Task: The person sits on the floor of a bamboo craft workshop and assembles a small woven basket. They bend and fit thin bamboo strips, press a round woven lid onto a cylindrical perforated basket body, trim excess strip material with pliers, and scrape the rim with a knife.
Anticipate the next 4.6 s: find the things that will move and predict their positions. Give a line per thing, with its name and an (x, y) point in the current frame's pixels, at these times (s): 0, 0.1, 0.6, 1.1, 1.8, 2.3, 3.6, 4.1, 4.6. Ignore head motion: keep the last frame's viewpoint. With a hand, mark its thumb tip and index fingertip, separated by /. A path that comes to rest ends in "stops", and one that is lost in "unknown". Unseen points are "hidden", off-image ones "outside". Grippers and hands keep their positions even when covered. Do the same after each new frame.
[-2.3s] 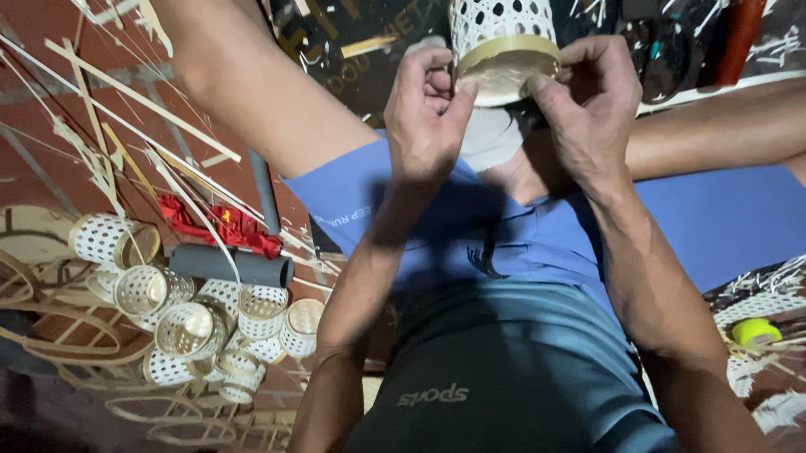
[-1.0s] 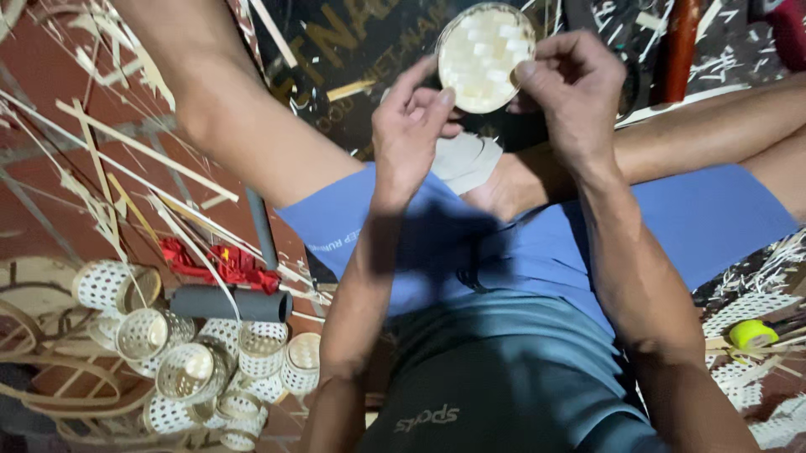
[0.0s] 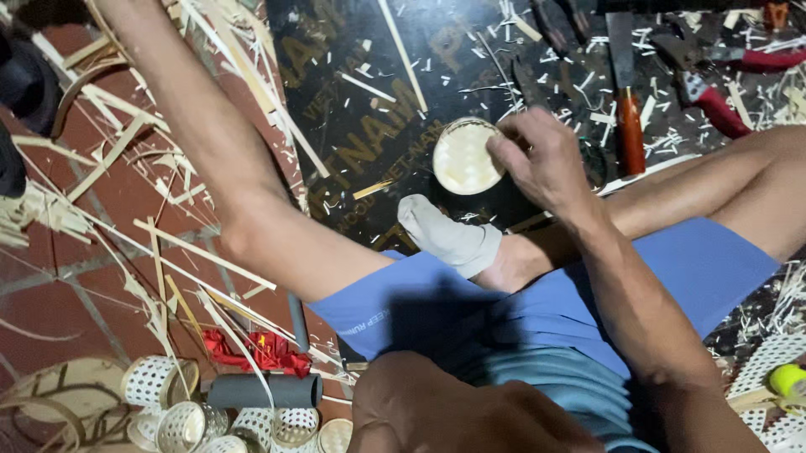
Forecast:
small round woven bamboo basket: (469, 156) (494, 167) stops
thin bamboo strip: hidden hidden hidden hidden hidden hidden (511, 138) (504, 120) (504, 93)
dark metal pliers: (557, 20) (557, 20) (557, 20) (557, 20) (557, 20) (557, 20) (557, 20) (554, 62) (550, 109)
left hand: outside outside (368, 193)/(360, 194) (403, 192)/(399, 191) (415, 191)/(412, 186) (438, 181)/(436, 174) (504, 146)/(508, 132) (497, 130)/(504, 120) (498, 104)/(501, 88)
right hand: (494, 141)/(502, 129) (510, 146)/(516, 135) outside outside outside outside (598, 125)/(609, 109) unknown

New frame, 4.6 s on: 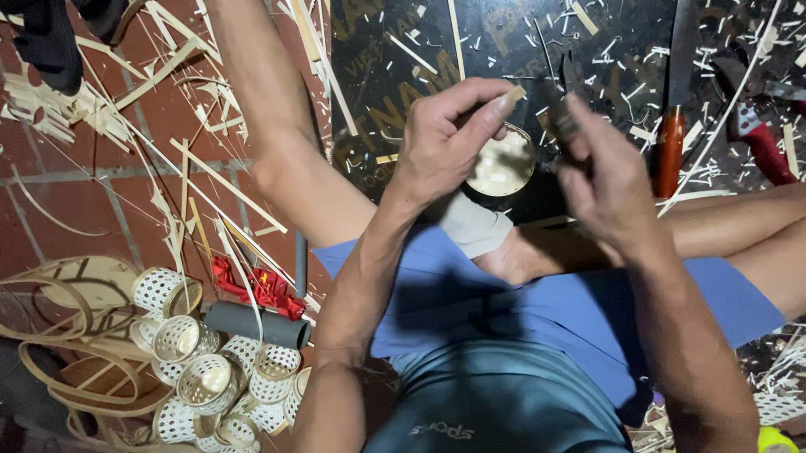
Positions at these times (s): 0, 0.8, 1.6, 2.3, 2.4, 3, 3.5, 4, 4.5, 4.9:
thin bamboo strip: (513, 97) (486, 172) (465, 181) (462, 196) (462, 191) (459, 198) (482, 164) (264, 120) (470, 166) (477, 171)
dark metal pliers: (563, 123) (522, 192) (498, 204) (496, 212) (503, 205) (503, 210) (589, 168) (492, 199) (527, 191) (528, 188)
left hand: (503, 107)/(512, 92) (483, 176)/(480, 173) (463, 189)/(454, 185) (458, 201)/(454, 198) (451, 196)/(450, 190) (454, 202)/(452, 192) (366, 198)/(375, 188) (204, 149)/(229, 136) (448, 183)/(470, 154) (469, 187)/(491, 165)
right hand: (572, 163)/(578, 107) (511, 220)/(516, 195) (493, 232)/(497, 197) (496, 245)/(494, 234) (504, 233)/(505, 218) (505, 234)/(501, 213) (561, 193)/(566, 169) (515, 219)/(514, 194) (549, 202)/(546, 152) (545, 196)/(548, 150)

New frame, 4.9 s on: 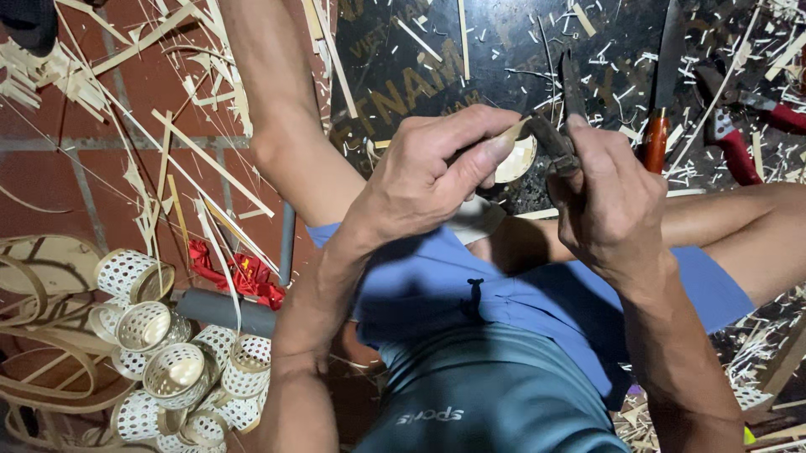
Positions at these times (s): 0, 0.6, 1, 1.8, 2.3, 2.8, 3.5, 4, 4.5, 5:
thin bamboo strip: (511, 131) (510, 147) (498, 147) (495, 151) (487, 162) (486, 133) (539, 174) (558, 206) (564, 253) (624, 278)
dark metal pliers: (557, 150) (545, 170) (532, 164) (530, 168) (516, 176) (566, 123) (637, 47) stops
knife with orange wooden handle: (660, 107) (660, 107) (660, 107) (660, 107) (660, 107) (638, 146) (615, 188) (586, 233) (584, 272) (624, 299)
left hand: (503, 145)/(523, 126) (502, 160)/(515, 147) (498, 155)/(498, 147) (492, 162)/(495, 155) (484, 170)/(481, 167) (481, 149)/(489, 121) (522, 184)/(541, 153) (538, 213)/(563, 183) (536, 240)/(566, 231) (553, 233)/(566, 210)
right hand: (559, 169)/(573, 118) (532, 200)/(538, 179) (525, 193)/(527, 153) (522, 202)/(524, 175) (512, 214)/(514, 174) (599, 20)/(621, 7) (635, 173)/(611, 123) (621, 262)/(575, 209) (609, 290)/(573, 250) (577, 280)/(556, 224)

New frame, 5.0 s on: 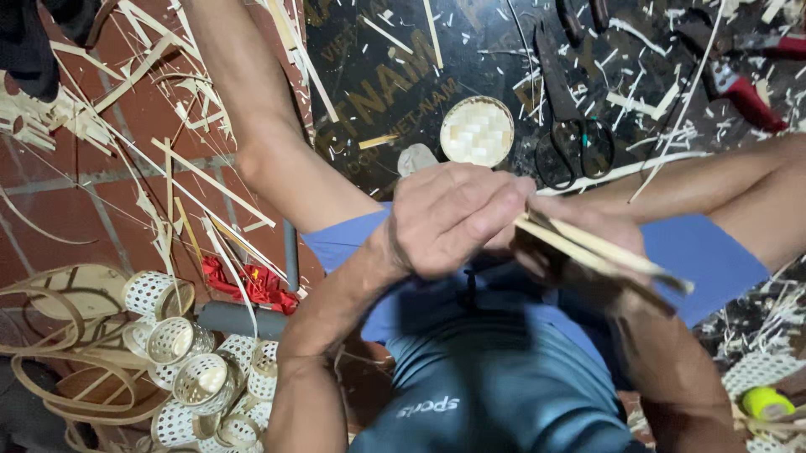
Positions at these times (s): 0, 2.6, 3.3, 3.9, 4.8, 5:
thin bamboo strip: (579, 249) (661, 17) (544, 9) (586, 37) (441, 23) (233, 84)
knife with orange wooden handle: (592, 271) hidden (696, 36) (696, 36) (696, 36) hidden
red-handled pruning shears: (734, 72) (734, 72) (753, 68) (761, 139) (617, 69) (619, 71)
left hand: (509, 210)/(511, 184) (611, 17)/outside (516, 24)/(527, 19) (565, 55)/(571, 42) (432, 44)/(438, 24) (223, 80)/(222, 42)
right hand: (543, 256)/(522, 200) (688, 20)/(679, 22) (732, 112)/(776, 31) (683, 164)/(739, 84) (607, 100)/(631, 48) (612, 98)/(651, 35)

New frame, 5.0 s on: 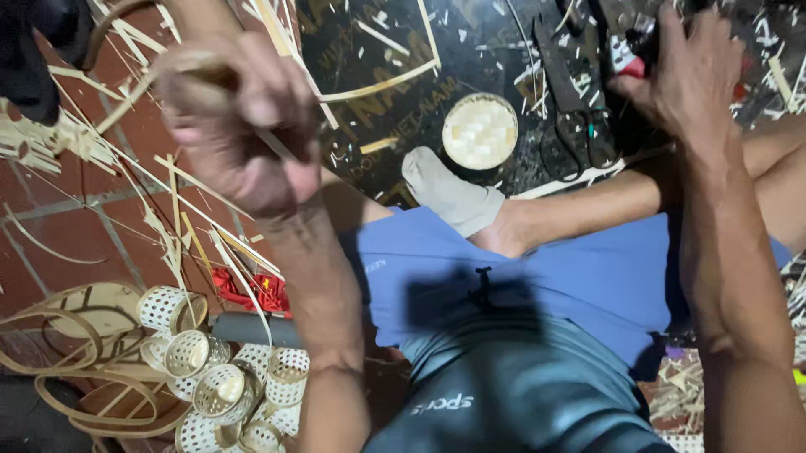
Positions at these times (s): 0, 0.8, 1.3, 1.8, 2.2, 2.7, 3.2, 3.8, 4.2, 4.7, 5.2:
small round woven bamboo basket: (480, 132) (480, 132) (483, 122) (478, 107) (476, 108) (481, 106) (477, 105) (466, 87) (465, 93) (468, 90) (471, 100)
thin bamboo strip: (233, 101) (497, 162) (477, 89) (474, 76) (474, 75) (478, 72) (473, 71) (459, 57) hidden hidden hidden
red-handled pruning shears: (630, 53) (621, 62) (615, 68) stops
left hand: (223, 97)/(218, 58) (371, 187)/(387, 177) (469, 180)/(475, 158) (475, 157)/(474, 145) (471, 159)/(469, 146) (473, 144)/(467, 144) (457, 150)/(455, 143) (452, 134)/(452, 129) (443, 131)/(446, 123) (451, 133)/(464, 115) (455, 135)/(465, 121)
right hand: (623, 81)/(663, 12) (657, 173)/(622, 159) (535, 170)/(521, 159) (526, 176)/(515, 165) (521, 163)/(508, 151) (518, 158)/(504, 145) (509, 151)/(499, 142) (492, 137)/(477, 119) (488, 120)/(477, 111) (498, 124)/(483, 112) (496, 126)/(486, 115)

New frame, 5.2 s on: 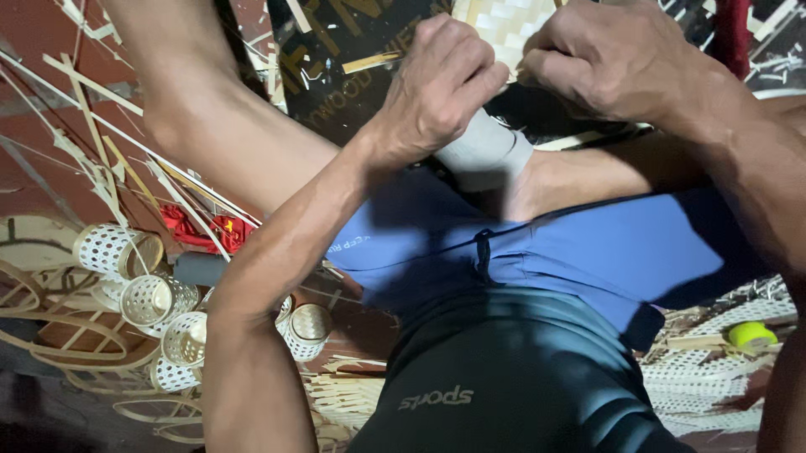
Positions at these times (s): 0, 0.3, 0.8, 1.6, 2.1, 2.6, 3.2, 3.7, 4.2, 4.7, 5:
small round woven bamboo basket: (506, 25) (505, 28) (501, 33) (511, 4) (516, 11) (496, 20) (499, 19) (505, 18) (498, 30) (511, 20) (520, 22)
left hand: (484, 87)/(503, 69) (490, 86)/(505, 76) (482, 89)/(507, 72) (485, 79)/(484, 77) (497, 87)/(494, 76) (485, 97)/(507, 66) (485, 102)/(509, 69) outside outside (486, 93)/(499, 62) (476, 82)/(483, 70)
right hand: (539, 75)/(529, 58) (536, 84)/(535, 68) (568, 38)/(557, 33) (521, 79)/(523, 63) (527, 76)/(531, 68) outside outside outside outside (539, 86)/(536, 64) (525, 79)/(525, 67)

